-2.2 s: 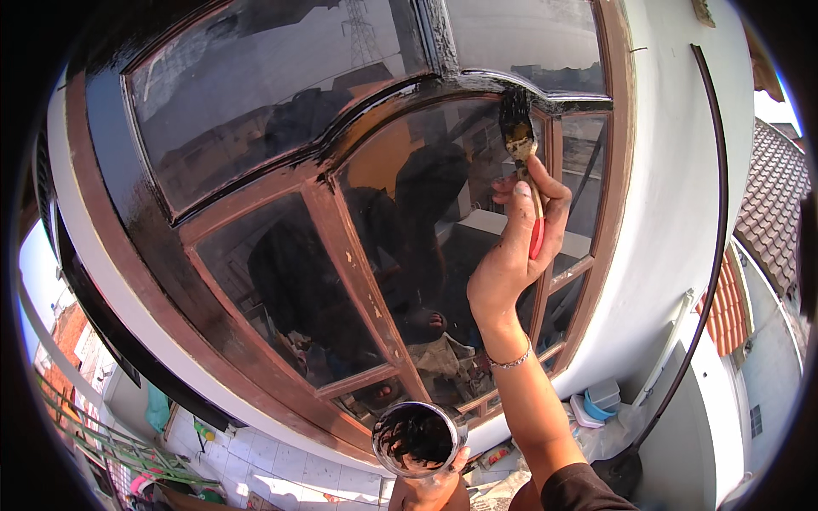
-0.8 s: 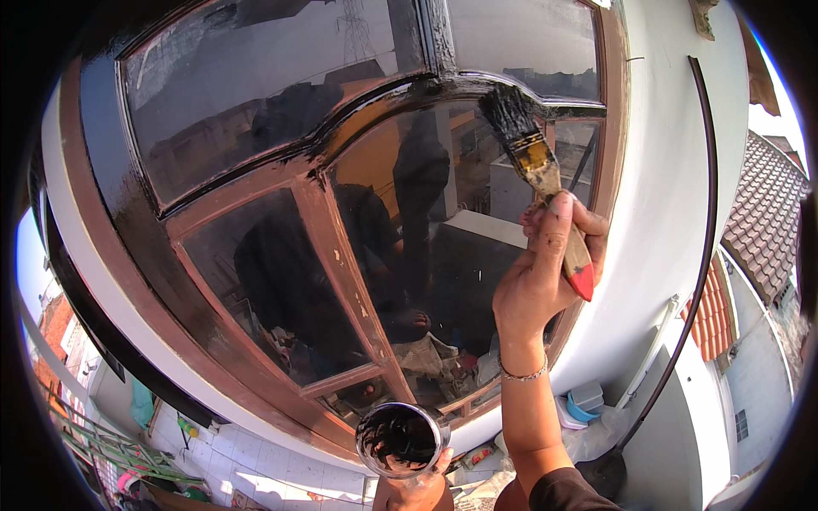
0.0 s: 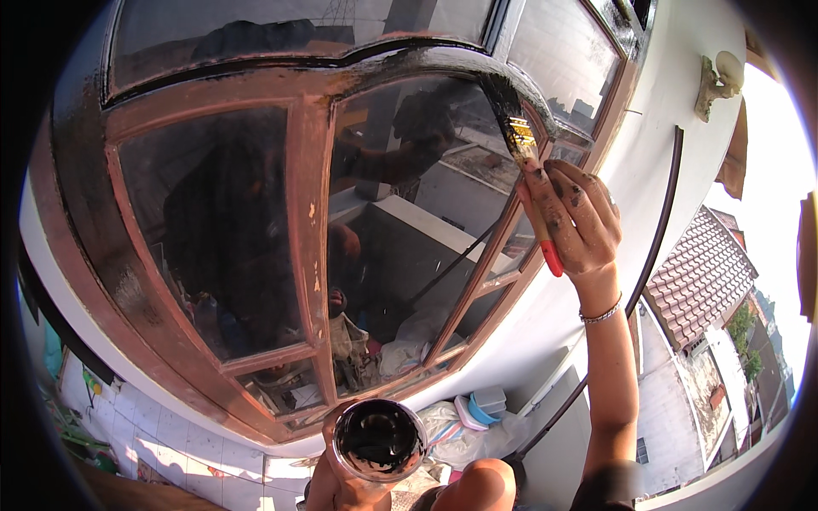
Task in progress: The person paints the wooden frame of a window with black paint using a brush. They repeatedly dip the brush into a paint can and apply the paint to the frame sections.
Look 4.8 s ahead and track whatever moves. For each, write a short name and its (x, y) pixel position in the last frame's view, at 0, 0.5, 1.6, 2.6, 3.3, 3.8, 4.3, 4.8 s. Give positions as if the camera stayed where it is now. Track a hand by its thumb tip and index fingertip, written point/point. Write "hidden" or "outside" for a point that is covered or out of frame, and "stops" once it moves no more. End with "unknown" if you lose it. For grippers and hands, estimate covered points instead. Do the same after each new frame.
paintbrush with red-tipped handle: (529, 166) (555, 173) (551, 188) (552, 187) (563, 194) (552, 183) (549, 178) (564, 191)
right hand: (521, 186)/(528, 170) (544, 185)/(550, 168) (543, 194)/(546, 182) (554, 194)/(554, 180) (560, 200)/(559, 192) (552, 192)/(553, 179) (553, 192)/(550, 179) (557, 203)/(558, 190)

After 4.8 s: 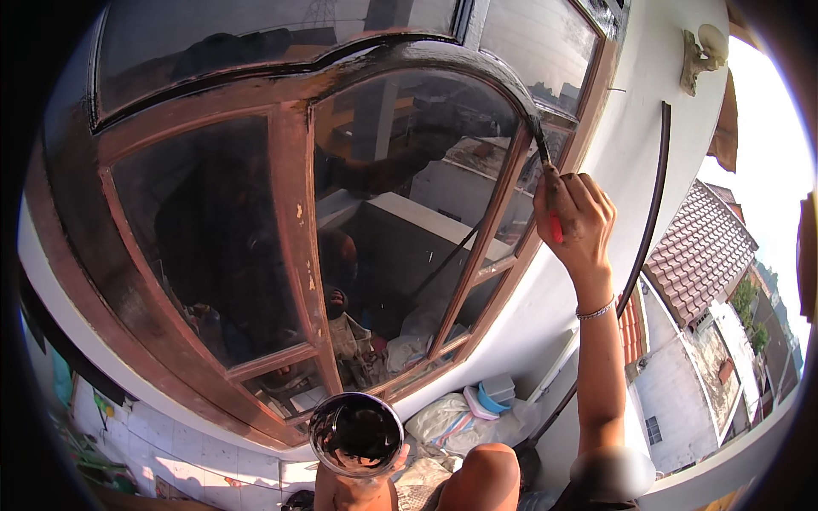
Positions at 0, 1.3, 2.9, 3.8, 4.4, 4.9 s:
paintbrush with red-tipped handle: (548, 172) (428, 435) (430, 424) (467, 360) (557, 181) (498, 156)
clear jar of black paint: hidden (410, 422) (417, 417) (397, 402) (398, 402) (390, 405)
right hand: (542, 185)/(542, 172) (436, 444)/(414, 424) (442, 436)/(433, 421) (494, 338)/(479, 344) (552, 215)/(569, 196) (495, 186)/(506, 162)

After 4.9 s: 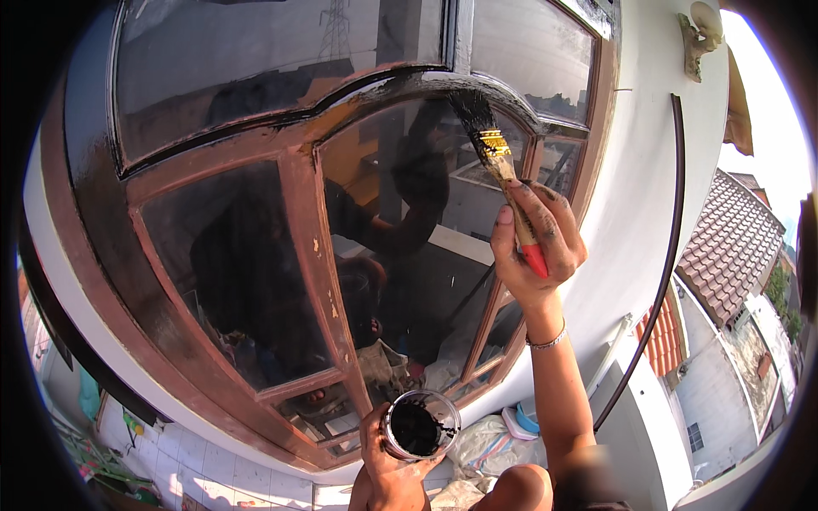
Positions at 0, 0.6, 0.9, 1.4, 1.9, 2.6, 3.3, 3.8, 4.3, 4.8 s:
paintbrush with red-tipped handle: (505, 176) (548, 184) (521, 178) (549, 191) (551, 191) (544, 194) (486, 176) (497, 192) (430, 209) (403, 218)
clear jar of black paint: (419, 427) hidden hidden hidden hidden (404, 426) (401, 428) stops
right hand: (506, 206)/(512, 181) (546, 204)/(553, 186) (514, 202)/(527, 179) (548, 210)/(556, 191) (551, 213)/(560, 195) (534, 212)/(546, 193) (472, 201)/(489, 176) (479, 217)/(502, 192) (425, 247)/(439, 216) (401, 261)/(410, 228)

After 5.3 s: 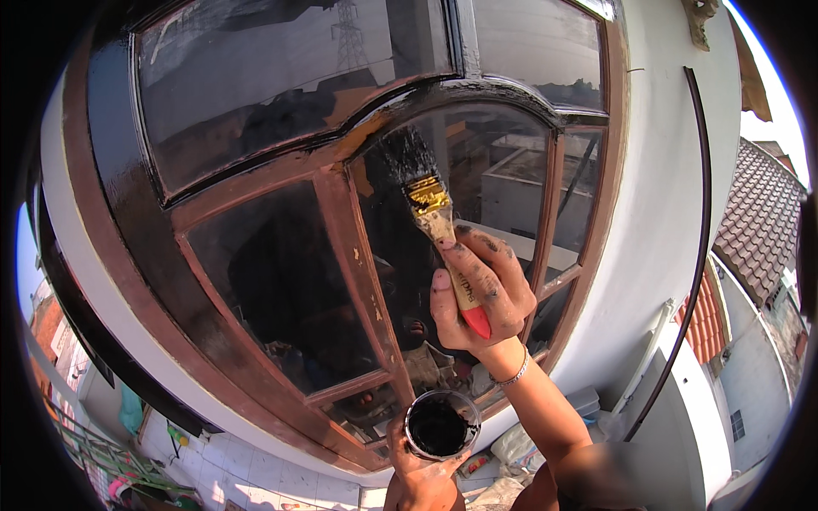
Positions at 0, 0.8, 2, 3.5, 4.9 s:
paintbrush with red-tipped handle: (438, 227) (556, 174) (454, 207) (403, 278) (448, 152)
clear jar of black paint: (441, 425) (437, 423) (475, 402) (374, 459) (397, 391)
left hand: (458, 452)/(414, 404) (382, 421)/(423, 399) (499, 426)/(441, 394) (430, 472)/(353, 429) (431, 451)/(363, 384)
right hand: (440, 267)/(442, 239) (550, 199)/(561, 179) (471, 243)/(478, 207) (421, 305)/(403, 285) (464, 170)/(462, 135)

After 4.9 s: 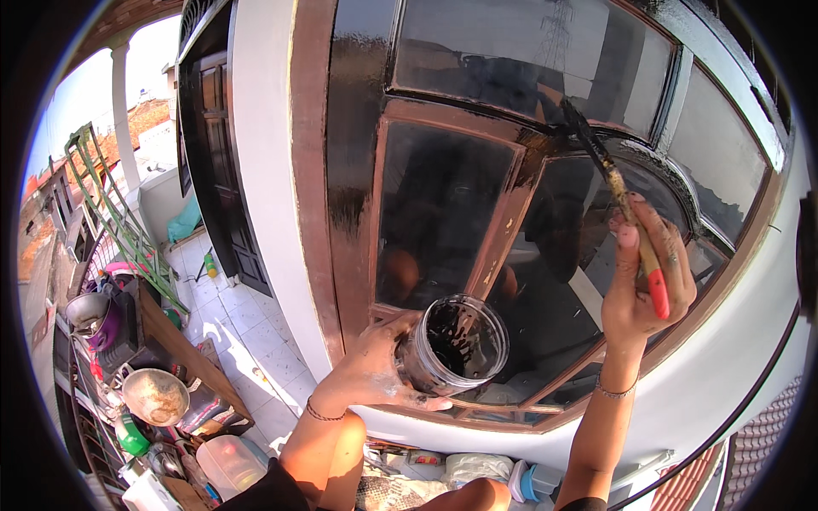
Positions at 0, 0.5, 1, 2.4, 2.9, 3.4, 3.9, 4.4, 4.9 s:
paintbrush with red-tipped handle: (620, 198) (593, 220) (434, 203) (576, 207) (478, 189) (559, 195) (451, 192) (557, 178) (480, 197)
clear jar of black paint: (452, 346) (432, 372) (434, 381) (441, 381) (442, 375) (436, 372) (442, 375) stops
left hand: (441, 409)/(429, 324) (423, 416)/(423, 355) (421, 416)/(417, 357) (432, 420)/(429, 362) (436, 416)/(436, 365) (432, 412)/(428, 358) (437, 414)/(433, 363) (436, 409)/(438, 366) (438, 416)/(433, 361)
right hand: (623, 217)/(635, 193) (586, 235)/(605, 217) (434, 227)/(426, 196) (603, 231)/(598, 217) (470, 207)/(478, 186) (555, 198)/(570, 184) (448, 222)/(452, 185) (524, 197)/(541, 164) (475, 211)/(489, 196)

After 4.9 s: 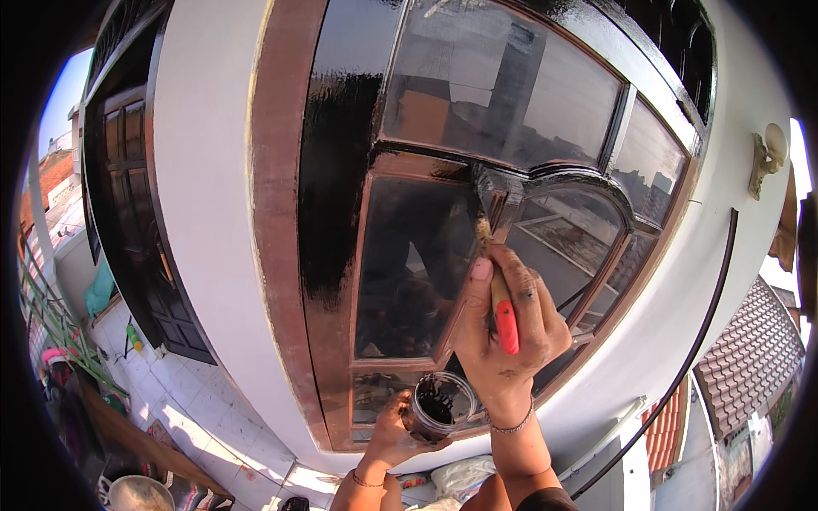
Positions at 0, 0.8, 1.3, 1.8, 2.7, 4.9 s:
paintbrush with red-tipped handle: (489, 249) (459, 240) (505, 210) (406, 250) (392, 270) (509, 228)
left hand: (449, 442)/(421, 395) (442, 432)/(427, 393) (447, 443)/(420, 393) (450, 441)/(420, 392) (453, 440)/(422, 389) (425, 411)/(424, 394)
right hand: (487, 263)/(499, 247) (463, 254)/(479, 231) (539, 223)/(525, 210) (403, 285)/(396, 260) (393, 297)/(394, 268) (540, 235)/(524, 223)

